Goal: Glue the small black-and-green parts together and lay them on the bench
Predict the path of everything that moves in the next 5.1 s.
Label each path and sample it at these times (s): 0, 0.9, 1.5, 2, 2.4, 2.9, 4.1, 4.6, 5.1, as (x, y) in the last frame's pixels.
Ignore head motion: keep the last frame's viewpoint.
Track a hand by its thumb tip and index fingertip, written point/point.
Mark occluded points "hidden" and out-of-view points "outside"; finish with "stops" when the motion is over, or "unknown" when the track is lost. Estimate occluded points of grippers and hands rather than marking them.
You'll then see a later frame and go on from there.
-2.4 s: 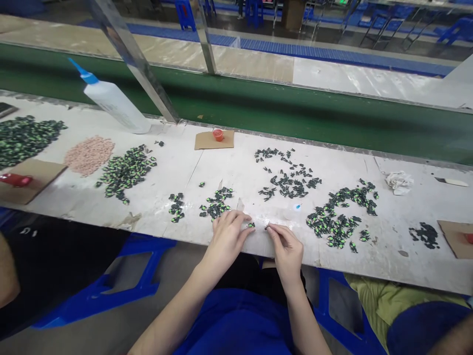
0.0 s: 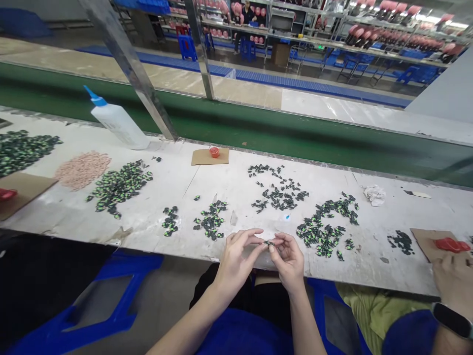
small glue bottle with blue nozzle: (283, 223) (283, 223) (296, 232) (275, 234) (273, 233) (273, 234) (283, 219) (284, 224) (284, 224)
tiny black part: hidden hidden hidden hidden hidden hidden hidden (265, 231) (258, 240)
left hand: (261, 243)/(262, 237) (222, 210)/(224, 208) (248, 234)/(250, 238) (244, 239)/(247, 235) (244, 238)/(247, 236) (244, 238)/(246, 237) (247, 205)/(250, 205) (262, 227)/(264, 228) (246, 242)/(249, 234)
right hand: (269, 246)/(272, 238) (278, 229)/(291, 215) (291, 235)/(292, 228) (274, 232)/(274, 244) (271, 232)/(269, 241) (272, 232)/(270, 242) (274, 222)/(293, 224) (261, 240)/(268, 233) (260, 240)/(256, 239)

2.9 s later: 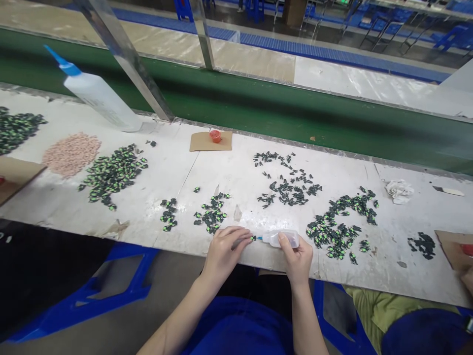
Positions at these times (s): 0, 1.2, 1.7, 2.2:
small glue bottle with blue nozzle: (282, 239) (294, 221) (295, 228) (295, 228)
tiny black part: hidden hidden (273, 234) (264, 242)
left hand: (249, 237)/(251, 235) (252, 201)/(256, 200) (269, 230)/(272, 230) (251, 243)/(255, 234)
right hand: (280, 234)/(277, 244) (283, 223)/(304, 225) (269, 246)/(276, 236) (267, 243)/(262, 240)

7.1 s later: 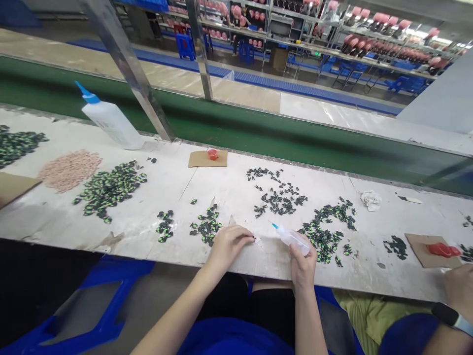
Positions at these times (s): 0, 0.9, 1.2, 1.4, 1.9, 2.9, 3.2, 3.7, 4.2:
small glue bottle with blue nozzle: (293, 240) (279, 239) (279, 239) (279, 239) (279, 240) (261, 226) stops
small black-and-green part: (254, 238) (254, 238) (254, 239) (254, 239) (253, 240) (242, 236) (243, 237) (244, 238) (248, 240)
left hand: (251, 235)/(253, 239) (251, 239)/(253, 237) (251, 238)/(253, 238) (251, 239)/(253, 238) (251, 239)/(252, 238) (240, 239)/(239, 232) (242, 240)/(241, 235) (242, 241)/(242, 236) (248, 245)/(248, 240)
right hand: (289, 240)/(290, 234) (278, 234)/(278, 242) (279, 234)/(279, 244) (279, 234)/(280, 244) (278, 235)/(279, 244) (253, 234)/(264, 225) (285, 222)/(283, 213) (289, 214)/(284, 214) (286, 216)/(280, 214)

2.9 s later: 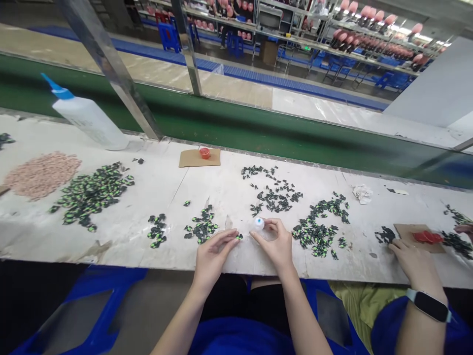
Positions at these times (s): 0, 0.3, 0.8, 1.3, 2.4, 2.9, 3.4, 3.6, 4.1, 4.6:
small black-and-green part: (239, 236) (241, 237) (242, 238) (246, 240) (268, 251) (271, 253) (273, 258) (275, 260) (274, 264) hidden
tiny black part: hidden hidden hidden (279, 209) (271, 250) (273, 253) (274, 257) (276, 260) (276, 264) hidden
pile of black-and-green parts: (321, 225) (321, 225) (321, 225) (321, 225) (321, 225) (321, 225) (321, 225) (321, 225) (321, 225) (329, 215)
left hand: (238, 239)/(237, 233) (240, 240)/(239, 235) (240, 241)/(240, 236) (246, 245)/(246, 240) (268, 257)/(270, 254) (269, 258)/(274, 256) (272, 263)/(277, 262) (273, 265)/(279, 264) (274, 268)/(273, 265) (243, 259)/(244, 259)
right hand: (251, 233)/(262, 224) (282, 219)/(280, 210) (286, 210)/(280, 211) (283, 213)/(276, 211) (272, 255)/(271, 255) (273, 258)/(274, 249) (274, 261)/(273, 254) (275, 262)/(273, 256) (280, 266)/(276, 266) (304, 227)/(302, 228)

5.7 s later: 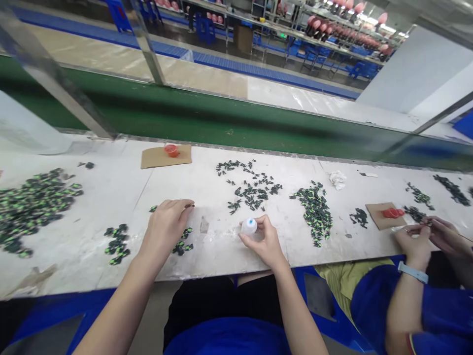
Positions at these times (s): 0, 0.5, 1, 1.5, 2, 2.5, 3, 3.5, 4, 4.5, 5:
small glue bottle with blue nozzle: (250, 228) (272, 235) (259, 233) (257, 232) (257, 233) (262, 223) (252, 225) stops
small black-and-green part: (192, 205) (232, 240) (233, 236) (232, 236) (232, 236) (232, 237) (231, 237) (232, 237) (247, 250) (251, 251) (254, 255)
tiny black part: hidden hidden hidden hidden hidden hidden hidden (276, 217) (251, 247) (254, 250) (257, 254)
left hand: (192, 209)/(196, 210) (230, 243)/(233, 236) (229, 240)/(231, 236) (229, 239)/(231, 236) (229, 239)/(231, 236) (229, 239)/(232, 234) (227, 239)/(233, 237) (229, 241)/(232, 235) (245, 255)/(253, 248) (249, 257)/(254, 250) (251, 260)/(256, 257)
right hand: (241, 234)/(250, 226) (273, 231)/(267, 230) (260, 229)/(258, 235) (259, 228)/(257, 236) (258, 228)/(257, 236) (257, 229)/(269, 225) (268, 211)/(266, 204) (276, 220)/(273, 220) (252, 252)/(248, 250) (255, 256)/(253, 250) (256, 259)/(265, 244)

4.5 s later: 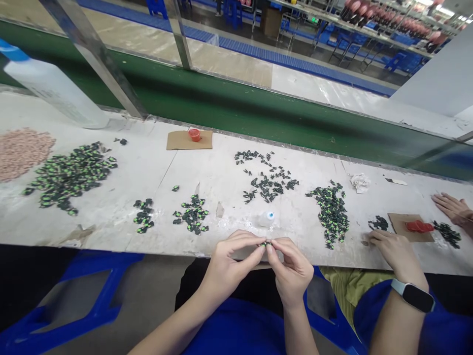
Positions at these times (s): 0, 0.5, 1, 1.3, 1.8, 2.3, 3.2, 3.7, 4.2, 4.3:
small glue bottle with blue nozzle: (267, 219) (267, 219) (267, 219) (267, 219) (265, 221) (287, 231) (267, 226) (266, 227) (269, 227) (279, 224)
small black-and-green part: (265, 243) (268, 247) (282, 245) (311, 224) hidden hidden hidden hidden hidden hidden
small black-and-green part: hidden hidden hidden hidden (230, 211) (240, 227) stops
tiny black part: (268, 243) (271, 247) (285, 246) (313, 223) hidden hidden hidden hidden hidden hidden
left hand: (263, 248)/(269, 243) (265, 251)/(270, 249) (279, 249)/(283, 244) (221, 215)/(228, 211) (222, 214)/(232, 215) (243, 228)/(241, 227) (238, 228)/(240, 227) stops
right hand: (268, 248)/(268, 242) (269, 251)/(280, 238) (285, 247)/(297, 236) (312, 225)/(314, 222) (258, 226)/(265, 215) (282, 230)/(281, 224) (262, 222)/(260, 224) (262, 223)/(260, 226) (268, 222)/(266, 227) (273, 222)/(272, 223)

